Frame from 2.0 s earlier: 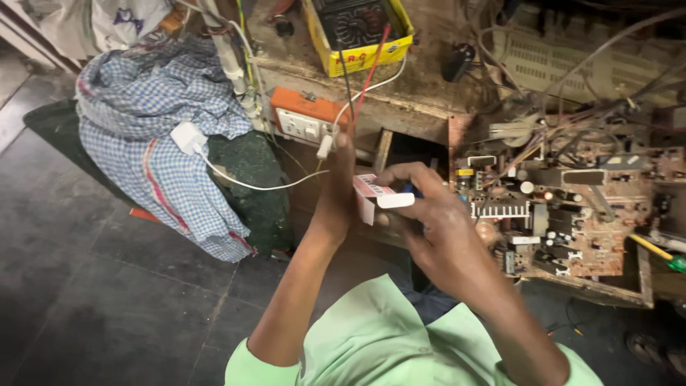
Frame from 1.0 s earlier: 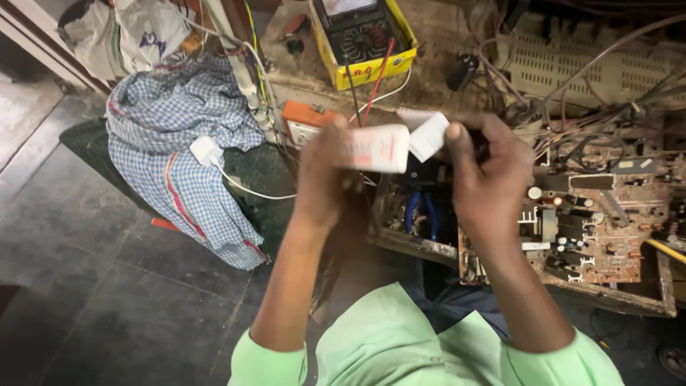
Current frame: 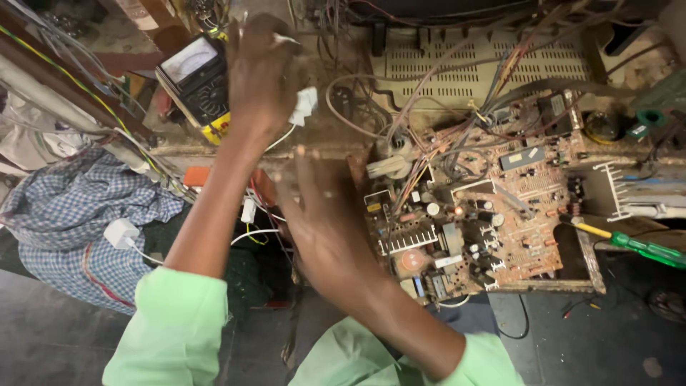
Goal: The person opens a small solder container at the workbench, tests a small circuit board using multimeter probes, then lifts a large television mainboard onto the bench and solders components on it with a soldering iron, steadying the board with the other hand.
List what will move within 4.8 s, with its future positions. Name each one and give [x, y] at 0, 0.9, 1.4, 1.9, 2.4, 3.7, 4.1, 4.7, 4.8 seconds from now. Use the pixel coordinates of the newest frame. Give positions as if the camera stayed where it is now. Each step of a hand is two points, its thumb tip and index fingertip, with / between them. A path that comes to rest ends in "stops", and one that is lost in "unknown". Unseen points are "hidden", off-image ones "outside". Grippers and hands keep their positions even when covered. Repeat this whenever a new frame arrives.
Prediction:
clear plastic module casing: hidden hidden hidden hidden hidden [349, 281] [370, 308] [372, 306] [373, 317]
small green circuit board with wires: hidden hidden hidden hidden hidden [353, 281] [380, 306] [382, 307] [380, 313]
left hand: [299, 73]/[304, 58] [317, 81]/[323, 68] unknown
right hand: [301, 217]/[286, 173] [283, 307]/[264, 269] [359, 228]/[325, 207] [334, 240]/[311, 199] [346, 243]/[334, 206] [383, 350]/[371, 275] [398, 314]/[399, 298] [423, 307]/[431, 297] [421, 301]/[433, 297]

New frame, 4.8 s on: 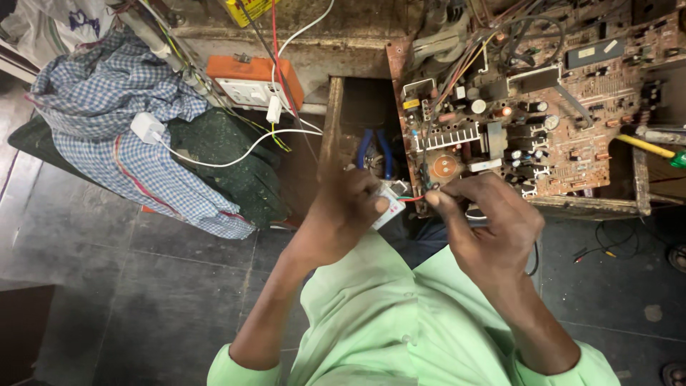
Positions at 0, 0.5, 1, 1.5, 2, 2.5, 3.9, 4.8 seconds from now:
clear plastic module casing: [386, 206] [380, 212] [355, 218] [350, 220] [308, 175] [309, 161] [358, 172] hidden
small green circuit board with wires: [392, 202] [391, 213] [363, 198] [335, 184] [307, 169] [308, 155] [365, 173] hidden
small blue square sticker: hidden hidden hidden hidden hidden [326, 179] outside hidden
left hand: [386, 202]/[369, 199] [363, 200]/[371, 193] [347, 192]/[351, 206] [346, 189]/[369, 208] [282, 161]/[315, 164] [284, 153]/[339, 145] [346, 170]/[362, 162] [372, 270]/[378, 260]
right hand: [434, 192]/[446, 188] [455, 214]/[489, 247] [480, 227]/[492, 205] [522, 189]/[506, 191] [397, 167]/[387, 155] [347, 192]/[342, 175] [378, 185]/[367, 162] [380, 284]/[394, 267]

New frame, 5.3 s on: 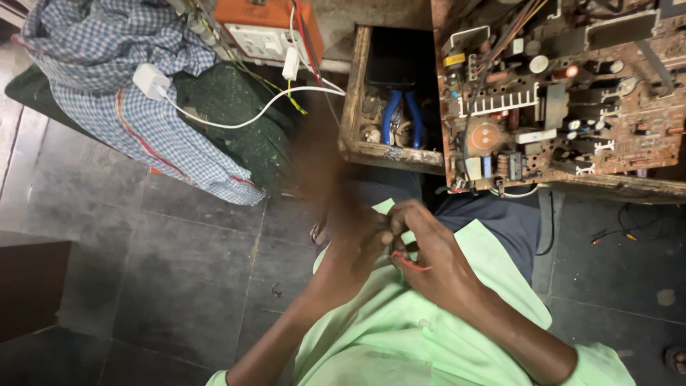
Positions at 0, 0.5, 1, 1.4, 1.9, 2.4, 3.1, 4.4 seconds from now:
clear plastic module casing: hidden [356, 198] [318, 274] [261, 256] [332, 233] [361, 220] [395, 237] [416, 277]
small green circuit board with wires: hidden [361, 199] [316, 278] [258, 260] [331, 236] [362, 221] [398, 237] [420, 279]
black multimeter probe: hidden hidden hidden hidden [649, 249] [551, 291] [467, 221] [450, 231]
left hand: [389, 242]/[389, 243] [363, 197]/[358, 184] [331, 245]/[341, 264] [266, 216]/[280, 246] [334, 201]/[343, 189] [364, 184]/[366, 213] [378, 181]/[404, 227] [429, 241]/[424, 257]
right hand: [392, 250]/[391, 230] [368, 201]/[366, 179] [338, 203]/[337, 196] [505, 243]/[499, 230] [643, 253]/[646, 251] [551, 292]/[531, 266] [443, 229]/[456, 208] [442, 242]/[437, 249]

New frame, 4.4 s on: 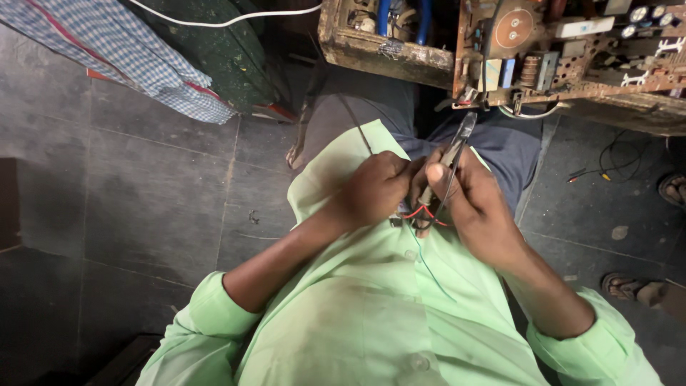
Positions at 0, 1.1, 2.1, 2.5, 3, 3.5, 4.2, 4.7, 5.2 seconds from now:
clear plastic module casing: [400, 210] [382, 149] [371, 148] [384, 163] [390, 164] [383, 159] [358, 141] outside outside
small green circuit board with wires: [404, 212] [388, 149] [379, 149] [391, 165] [396, 165] [385, 159] [399, 158] [435, 129] [438, 104]
black multimeter probe: [447, 161] [444, 218] [444, 224] [455, 221] [435, 223] [470, 195] [500, 178] [545, 155] [565, 152]
left hand: [418, 173]/[410, 190] [376, 117]/[381, 148] [359, 112]/[363, 139] [376, 133]/[372, 143] [381, 135]/[380, 134] [359, 123]/[377, 130] [346, 100]/[363, 115] outside outside
right hand: [437, 174]/[429, 182] [406, 197]/[416, 185] [409, 192]/[406, 174] [410, 175]/[412, 168] [409, 173]/[410, 164] [422, 166]/[424, 148] [430, 170]/[426, 175] [473, 142]/[460, 143] [476, 128]/[460, 129]

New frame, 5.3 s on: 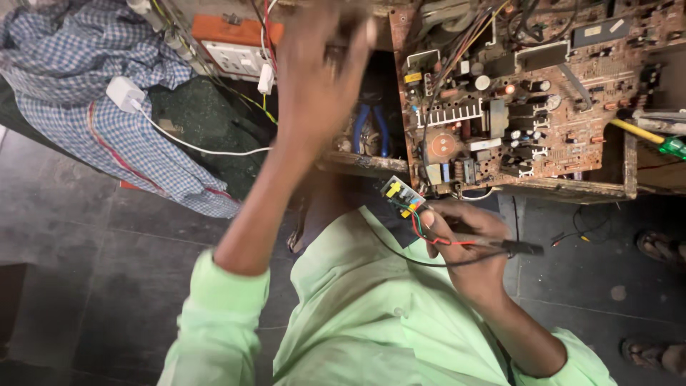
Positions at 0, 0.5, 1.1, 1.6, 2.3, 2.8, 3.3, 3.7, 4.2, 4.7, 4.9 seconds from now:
clear plastic module casing: [351, 19] outside stops
small green circuit board with wires: [403, 196] [416, 188] [454, 171] [429, 199] [408, 189] [433, 232] [447, 221] [437, 222] [419, 216] [367, 204] [349, 205]
black multimeter probe: [495, 243] [476, 256] [536, 219] [480, 301] [477, 279] stops
left hand: [364, 46]/[350, 39] [422, 217]/[414, 223] [347, 203]/[354, 210] [389, 191]/[396, 172] [396, 207]/[400, 175] [409, 239]/[425, 215] [434, 207]/[430, 208] [426, 191]/[428, 191] [406, 189]/[421, 176] [359, 172]/[366, 183] [344, 170]/[352, 183]
right hand: [427, 213]/[422, 212] [442, 201]/[448, 193] [487, 180]/[480, 177] [448, 217]/[457, 212] [483, 254]/[453, 227] [446, 239]/[441, 209] [461, 228]/[460, 205] [452, 233]/[451, 206] [463, 235]/[466, 208] outside outside

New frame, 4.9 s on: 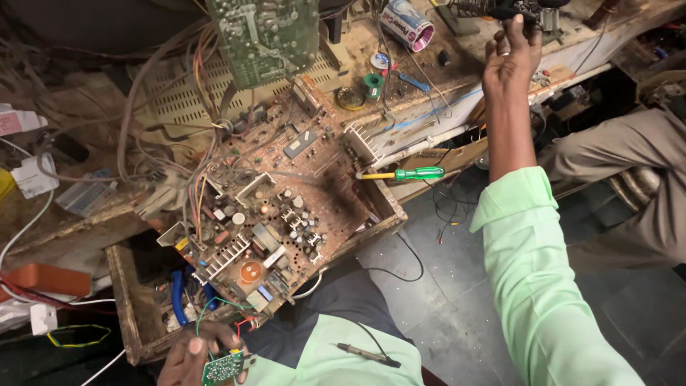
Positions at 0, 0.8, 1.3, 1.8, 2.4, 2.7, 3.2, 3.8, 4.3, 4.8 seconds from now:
small green circuit board with wires: [223, 368] [233, 361] [235, 365] [227, 382] [225, 377] [235, 374] [244, 356] [261, 341] [259, 338] [250, 365]
black-handled soldering iron: [514, 10] [551, 29] hidden hidden [481, 61] [436, 69] [408, 155] [371, 271] [352, 270] [356, 287]
left hand: [196, 337]/[216, 341] [210, 334]/[227, 327] [205, 339]/[217, 340] [197, 356]/[213, 354] [192, 353]/[209, 357] [203, 349]/[218, 352] [212, 337]/[226, 325] [237, 312]/[259, 320] [234, 311]/[253, 318] [225, 362]/[246, 344]
right hand: [524, 7]/[529, 9] [539, 20]/[564, 14] unknown

